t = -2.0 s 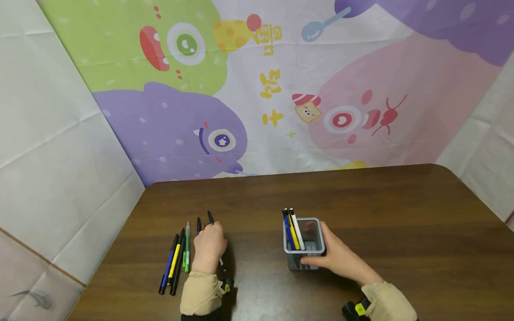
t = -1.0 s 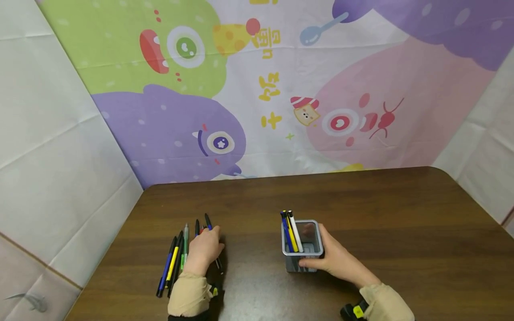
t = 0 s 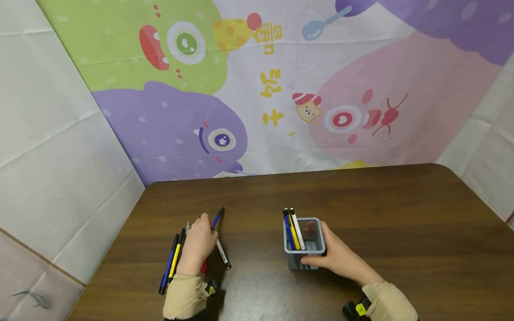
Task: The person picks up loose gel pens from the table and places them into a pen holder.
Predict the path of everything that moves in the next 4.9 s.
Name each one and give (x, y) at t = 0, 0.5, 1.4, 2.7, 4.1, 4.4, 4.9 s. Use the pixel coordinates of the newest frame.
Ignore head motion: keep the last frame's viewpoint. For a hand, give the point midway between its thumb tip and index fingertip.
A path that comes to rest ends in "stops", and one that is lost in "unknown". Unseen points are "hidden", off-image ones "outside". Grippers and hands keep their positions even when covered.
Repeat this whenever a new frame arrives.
blue gel pen: (215, 223) (215, 215) (223, 222) (255, 214) (289, 236) stops
left hand: (211, 225) (208, 210) (220, 204) (243, 206) (280, 223) stops

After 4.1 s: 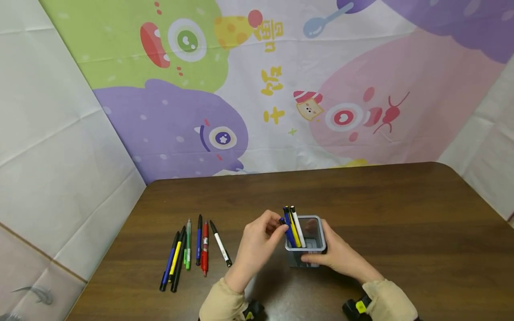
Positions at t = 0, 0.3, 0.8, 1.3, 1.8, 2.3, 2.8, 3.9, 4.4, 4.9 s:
white gel pen: (220, 243) (220, 243) (220, 243) (220, 243) (220, 243) (220, 243) (220, 243) (220, 231) (226, 233) (233, 236)
left hand: (281, 221) (282, 224) (279, 224) (276, 224) (261, 226) (242, 232) (235, 244) (224, 241) (222, 240) (221, 235)

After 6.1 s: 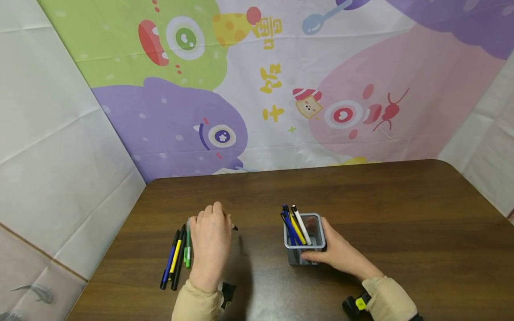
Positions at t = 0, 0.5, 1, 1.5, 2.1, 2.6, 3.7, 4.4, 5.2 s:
white gel pen: (233, 226) (240, 220) (248, 216) (264, 219) (278, 225) (285, 231) stops
left hand: (226, 213) (235, 206) (241, 202) (252, 205) (269, 209) (275, 215) (248, 206) (209, 212) (203, 247)

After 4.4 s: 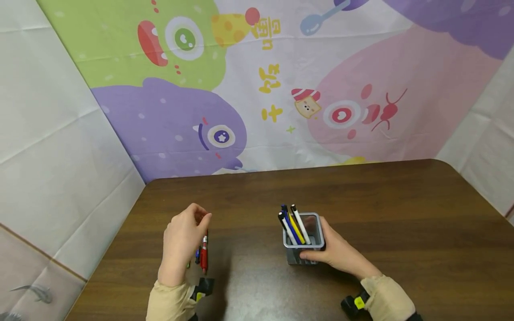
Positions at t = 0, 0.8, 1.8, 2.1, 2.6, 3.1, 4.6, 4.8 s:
red gel pen: (204, 250) (204, 250) (206, 239) (207, 236) (210, 227) (210, 213) (254, 215) (260, 217)
left hand: (208, 212) (202, 247) (203, 247) (203, 243) (201, 226) (207, 211) (248, 208) (253, 208)

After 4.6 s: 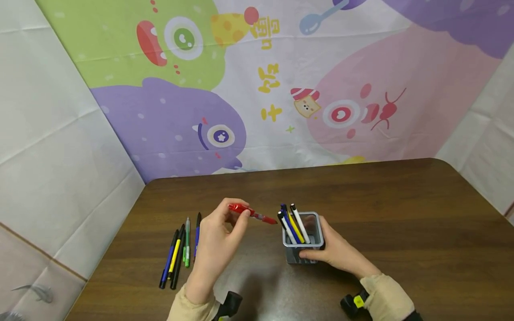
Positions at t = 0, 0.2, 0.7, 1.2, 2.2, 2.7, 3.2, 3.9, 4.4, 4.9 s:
red gel pen: (253, 214) (259, 216) (269, 223) (278, 227) (284, 229) (289, 231) stops
left hand: (247, 207) (252, 208) (262, 211) (271, 216) (275, 218) (280, 223) (279, 225) (270, 221) (235, 208) (214, 206)

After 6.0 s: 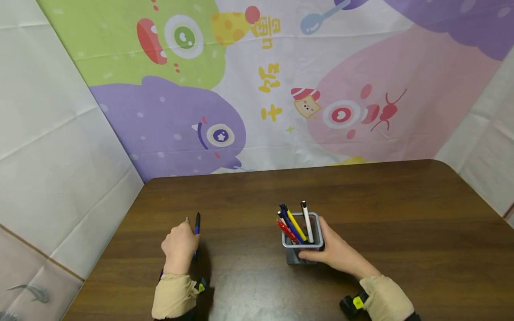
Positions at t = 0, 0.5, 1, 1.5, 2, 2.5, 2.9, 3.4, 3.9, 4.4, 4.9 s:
blue gel pen: (197, 230) (197, 230) (197, 230) (198, 234) (201, 231) (203, 224) (204, 220) (210, 216) (227, 221) (250, 219) (261, 213)
left hand: (195, 232) (198, 238) (200, 241) (198, 240) (193, 236) (191, 228) (193, 217) (205, 208) (218, 206) (238, 207) (247, 206)

